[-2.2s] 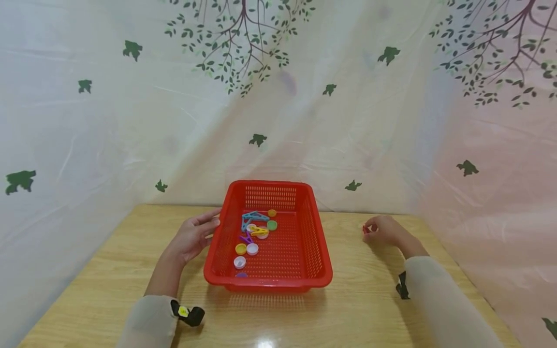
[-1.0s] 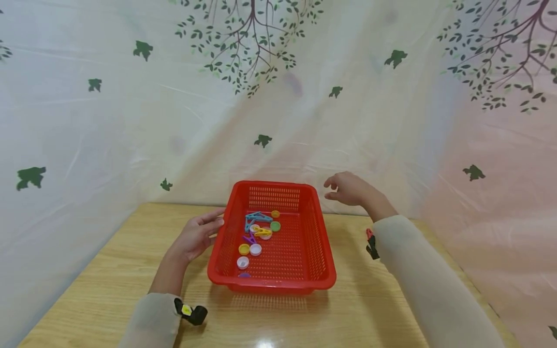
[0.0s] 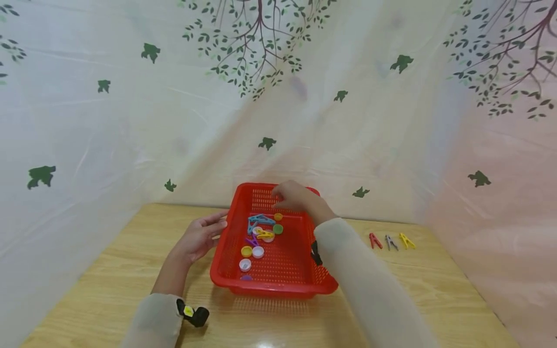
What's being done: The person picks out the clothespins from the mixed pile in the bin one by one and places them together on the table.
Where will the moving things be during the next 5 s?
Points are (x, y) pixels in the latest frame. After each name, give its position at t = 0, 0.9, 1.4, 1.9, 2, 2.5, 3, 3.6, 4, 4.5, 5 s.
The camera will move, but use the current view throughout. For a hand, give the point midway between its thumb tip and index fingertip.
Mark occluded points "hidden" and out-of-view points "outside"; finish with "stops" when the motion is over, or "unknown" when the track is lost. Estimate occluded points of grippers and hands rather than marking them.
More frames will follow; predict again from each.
yellow clothespin: (265, 235) (261, 234) (260, 231) (259, 223) (259, 220) (262, 206) (271, 203) (298, 195) (323, 197) (350, 214) (358, 231)
right hand: (272, 204) (261, 232) (261, 234) (257, 224) (257, 222) (260, 211) (269, 204) (299, 195) (324, 198) (351, 215) (359, 232)

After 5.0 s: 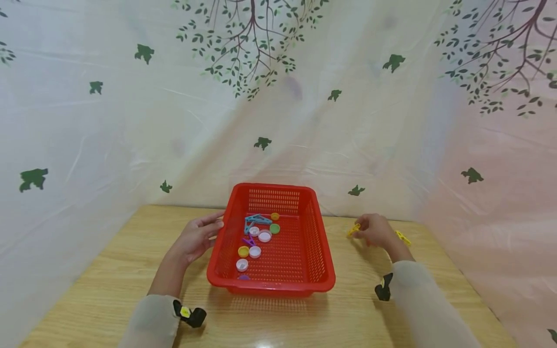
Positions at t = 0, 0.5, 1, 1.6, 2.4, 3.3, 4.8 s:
right hand: (355, 230) (355, 237) (356, 245) (350, 242) (351, 244) (354, 229) (294, 192)

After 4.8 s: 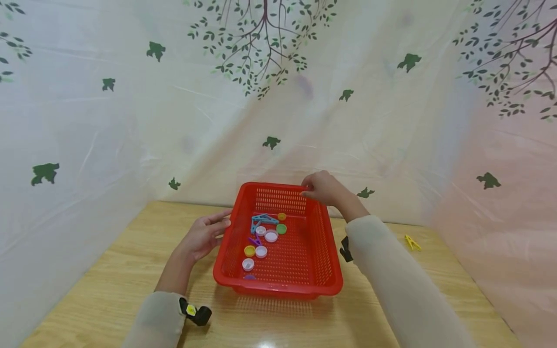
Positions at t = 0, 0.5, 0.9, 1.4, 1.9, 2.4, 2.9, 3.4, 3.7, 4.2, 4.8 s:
turquoise clothespin: (260, 217) (260, 217) (260, 217) (259, 218) (257, 222) (257, 229) (262, 239) (263, 237) (265, 237) (264, 235) (263, 225)
light blue clothespin: (254, 226) (254, 226) (254, 226) (254, 226) (253, 228) (252, 236) (254, 246) stops
right hand: (302, 192) (278, 200) (267, 207) (256, 222) (254, 227) (256, 234) (265, 242) (266, 233) (267, 235) (266, 238) (265, 229)

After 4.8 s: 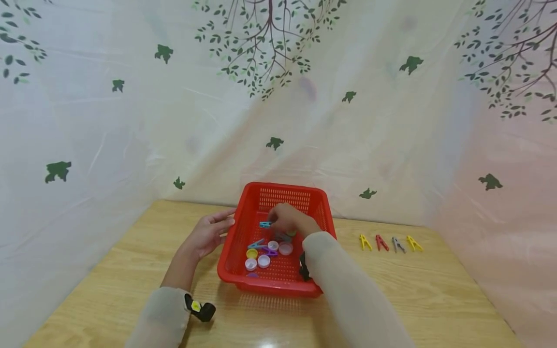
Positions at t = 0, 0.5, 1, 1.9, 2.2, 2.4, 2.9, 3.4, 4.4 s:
turquoise clothespin: (266, 224) (267, 214) (275, 203) (307, 195) (325, 197) (336, 199) (359, 211) (381, 226) (422, 260)
right hand: (268, 229) (269, 218) (277, 206) (310, 199) (327, 201) (338, 204) (362, 216) (382, 231) (422, 264)

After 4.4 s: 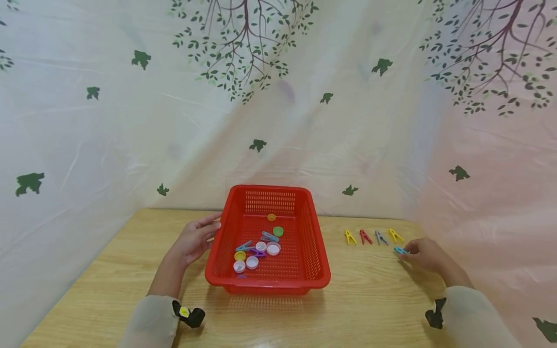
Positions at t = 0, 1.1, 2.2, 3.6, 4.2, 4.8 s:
right hand: (402, 255) (404, 255) (376, 223) (290, 217) (275, 227) (272, 238)

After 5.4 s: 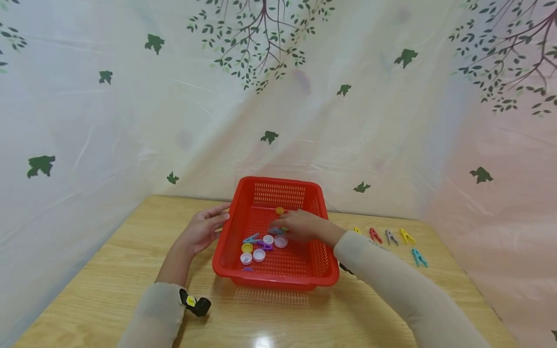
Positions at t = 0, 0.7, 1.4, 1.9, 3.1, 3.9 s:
gray and blue clothespin: (278, 231) (281, 237) (282, 238) stops

